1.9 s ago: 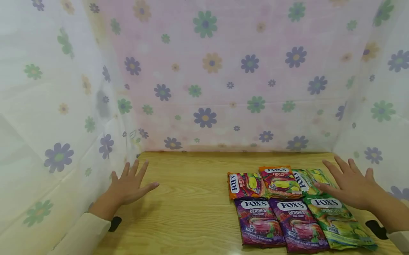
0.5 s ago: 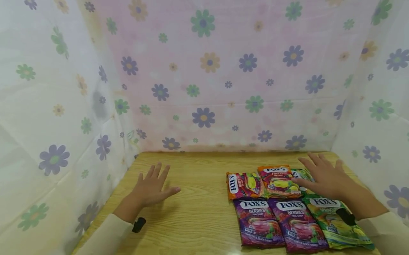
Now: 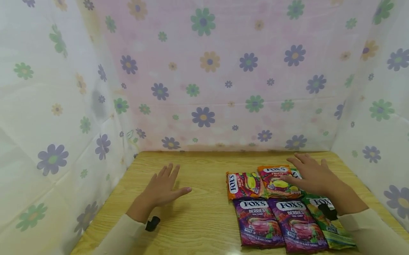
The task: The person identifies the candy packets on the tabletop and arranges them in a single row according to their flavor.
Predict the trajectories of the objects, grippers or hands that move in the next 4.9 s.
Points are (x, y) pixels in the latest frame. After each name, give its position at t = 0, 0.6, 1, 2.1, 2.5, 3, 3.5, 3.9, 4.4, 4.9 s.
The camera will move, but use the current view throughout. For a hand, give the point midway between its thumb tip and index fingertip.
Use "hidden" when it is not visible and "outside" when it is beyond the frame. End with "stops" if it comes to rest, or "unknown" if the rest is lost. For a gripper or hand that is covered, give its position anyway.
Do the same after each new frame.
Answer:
orange Fox's Fruits candy packet: (246, 185) (246, 185) (246, 185) (246, 185) (246, 184) (245, 182) (241, 178) (232, 173) (220, 170) (208, 165)
left hand: (180, 176) (198, 177) (210, 179) (228, 196) (229, 197) (226, 194) (220, 185) (212, 174) (198, 164) (186, 159)
right hand: (280, 168) (266, 165) (256, 165) (247, 172) (247, 172) (246, 170) (243, 164) (241, 160) (233, 161) (222, 162)

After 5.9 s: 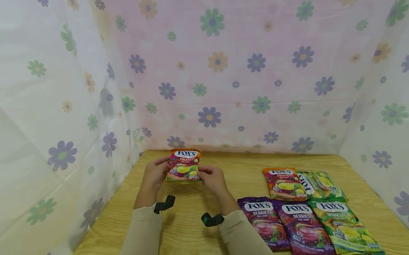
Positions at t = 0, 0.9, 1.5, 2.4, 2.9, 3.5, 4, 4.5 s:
orange Fox's Fruits candy packet: (184, 165) (171, 172) (171, 173) (171, 173) (172, 172) stops
left hand: (166, 159) (153, 166) (153, 170) (152, 174) (153, 172) (151, 170) (175, 158) (218, 164)
right hand: (193, 170) (178, 180) (179, 182) (177, 183) (178, 183) (179, 181) (190, 171) (228, 166)

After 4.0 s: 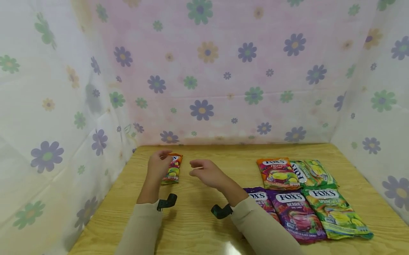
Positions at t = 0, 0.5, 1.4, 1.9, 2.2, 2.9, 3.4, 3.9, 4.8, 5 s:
orange Fox's Fruits candy packet: (278, 174) (278, 174) (278, 174) (278, 174) (279, 172) (276, 172) (269, 172) (269, 172) (265, 166) (261, 162)
left hand: (169, 154) (212, 158) (240, 160) (240, 163) (242, 165) (244, 167) (244, 168) (244, 167) (242, 164) (239, 162)
right hand: (185, 166) (222, 160) (277, 157) (283, 160) (283, 165) (285, 169) (275, 169) (275, 174) (273, 162) (269, 159)

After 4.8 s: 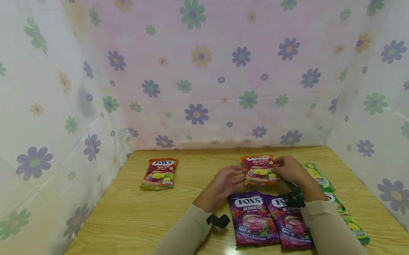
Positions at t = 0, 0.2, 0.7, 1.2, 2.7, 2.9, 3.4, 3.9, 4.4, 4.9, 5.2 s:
orange Fox's Fruits candy packet: (259, 170) (256, 167) (249, 164) (238, 162) (202, 160) (199, 162) (192, 165) (190, 167) (189, 170) stops
left hand: (237, 168) (234, 166) (231, 163) (222, 158) (185, 157) (183, 157) (176, 160) (174, 163) (173, 165) stops
right hand: (268, 165) (264, 163) (257, 159) (246, 159) (210, 158) (208, 160) (202, 166) (201, 168) (200, 171) (198, 173) (198, 174)

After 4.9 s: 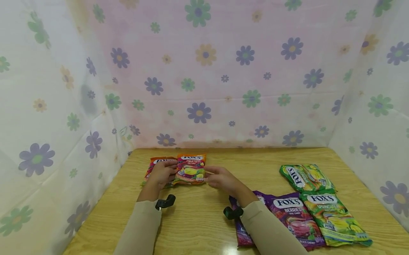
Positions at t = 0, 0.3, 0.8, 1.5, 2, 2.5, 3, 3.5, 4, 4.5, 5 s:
purple Fox's Berries candy packet: (243, 232) (243, 232) (243, 232) (243, 232) (243, 232) (243, 232) (243, 232) (243, 232) (243, 232) (243, 232) (251, 220)
left hand: (173, 165) (172, 165) (172, 166) (172, 163) (175, 162) (184, 162) (200, 173) (214, 188) (225, 196) (228, 203) (229, 210)
right hand: (200, 172) (200, 173) (199, 175) (199, 176) (199, 176) (200, 168) (210, 171) (238, 179) (255, 186) (261, 202) (256, 205)

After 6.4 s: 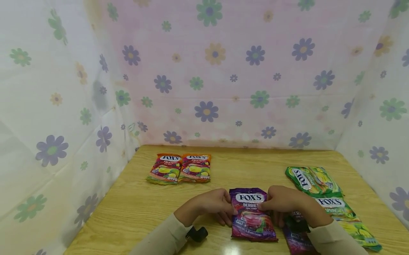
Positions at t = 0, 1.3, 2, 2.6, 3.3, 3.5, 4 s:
purple Fox's Berries candy packet: (252, 214) (249, 199) (247, 186) (239, 171) (232, 161) (231, 161) (227, 161)
left hand: (230, 209) (229, 192) (227, 179) (219, 165) (213, 157) (212, 158) (209, 163)
right hand: (260, 212) (256, 198) (253, 185) (246, 171) (239, 159) (237, 160) (234, 161)

